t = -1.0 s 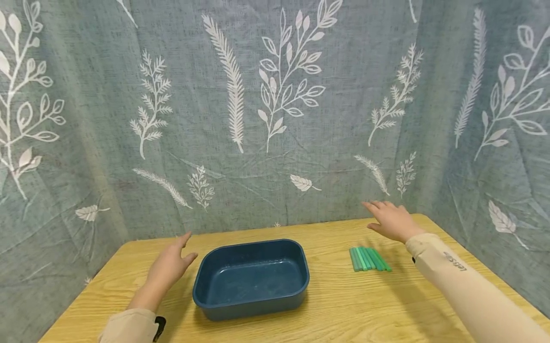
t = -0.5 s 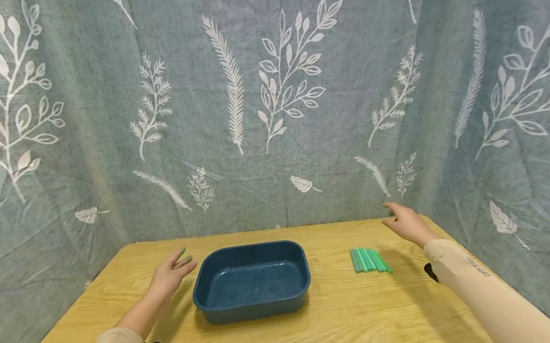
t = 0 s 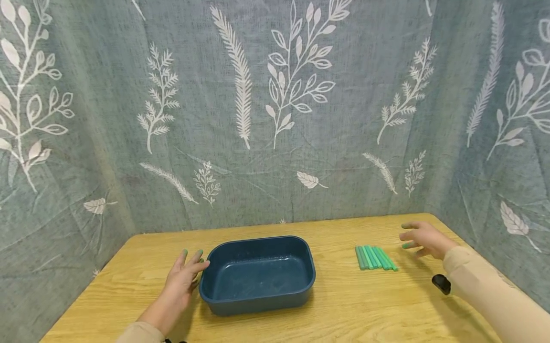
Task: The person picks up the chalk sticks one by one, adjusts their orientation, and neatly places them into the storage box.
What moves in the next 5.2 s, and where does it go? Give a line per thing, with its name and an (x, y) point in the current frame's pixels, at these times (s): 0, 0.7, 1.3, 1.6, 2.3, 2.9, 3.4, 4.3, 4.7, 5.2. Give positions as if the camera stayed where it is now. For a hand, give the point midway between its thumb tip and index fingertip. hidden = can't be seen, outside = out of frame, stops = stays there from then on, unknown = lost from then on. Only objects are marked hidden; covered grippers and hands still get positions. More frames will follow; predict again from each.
green chalk stick: (388, 258) (388, 258) (388, 258) (388, 258) (388, 258) (391, 261) (394, 260) (391, 246) (386, 240) (377, 235)
right hand: (387, 228) (387, 242) (373, 249) (373, 249) (376, 245) (372, 252) (376, 248) (374, 238) (369, 235) (360, 229)

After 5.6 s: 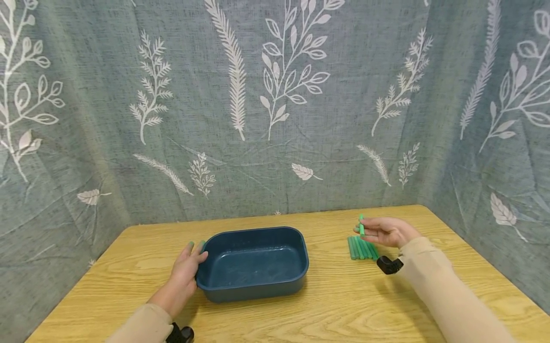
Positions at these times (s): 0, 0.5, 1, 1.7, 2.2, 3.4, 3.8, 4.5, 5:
green chalk stick: (362, 225) (351, 223) (335, 219) (317, 217) (299, 217) (260, 228) (248, 238) (235, 251) (226, 264)
right hand: (345, 218) (335, 217) (322, 214) (303, 213) (287, 212) (248, 222) (238, 231) (224, 247) (215, 260)

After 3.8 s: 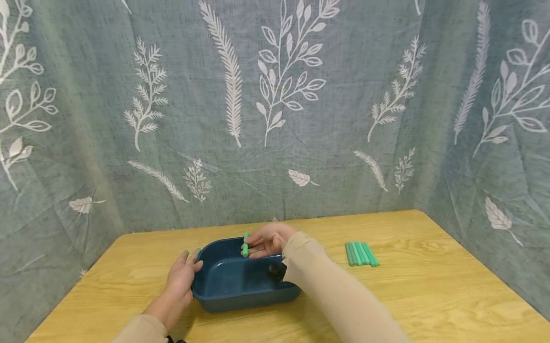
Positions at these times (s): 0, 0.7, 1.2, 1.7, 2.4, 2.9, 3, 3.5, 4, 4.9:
green chalk stick: (245, 245) (231, 259) (222, 272) (216, 279) stops
right hand: (235, 238) (220, 254) (211, 268) (206, 271) (224, 242) (251, 233) (255, 233) (277, 230) (289, 227) (313, 228)

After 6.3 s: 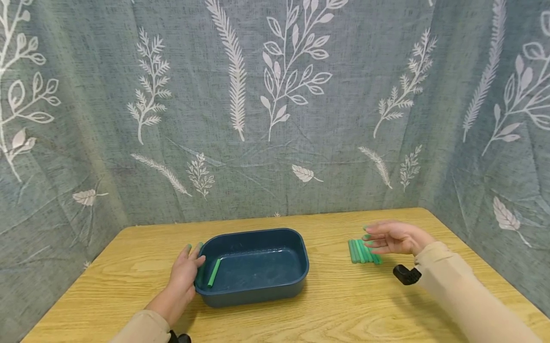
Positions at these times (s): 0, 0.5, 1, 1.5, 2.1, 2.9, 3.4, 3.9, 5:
green chalk stick: (375, 255) (375, 255) (375, 255) (375, 255) (375, 255) (382, 253) (383, 252) (383, 250) (374, 233)
right hand: (354, 226) (360, 230) (365, 238) (360, 241) (358, 243) (360, 242) (362, 244) (364, 243) (359, 229)

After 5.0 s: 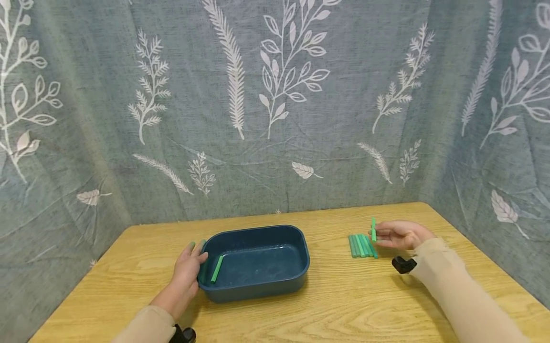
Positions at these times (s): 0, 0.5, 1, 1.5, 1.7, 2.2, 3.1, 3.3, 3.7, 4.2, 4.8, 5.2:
green chalk stick: (374, 229) (359, 226) (342, 225) (321, 221) (310, 221) (292, 221) (266, 228) (259, 231) (247, 236) (242, 246) (232, 257) (230, 261)
right hand: (359, 226) (342, 223) (328, 220) (307, 218) (299, 218) (279, 217) (253, 225) (248, 227) (237, 233) (232, 243) (223, 255) (220, 258)

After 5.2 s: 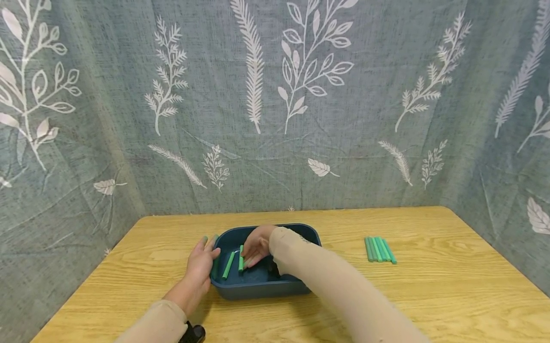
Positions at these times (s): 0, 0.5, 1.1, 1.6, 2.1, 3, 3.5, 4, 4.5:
right hand: (232, 254) (227, 255) (228, 252) (238, 236) (260, 226) (291, 223) (304, 222) (319, 223) (338, 220)

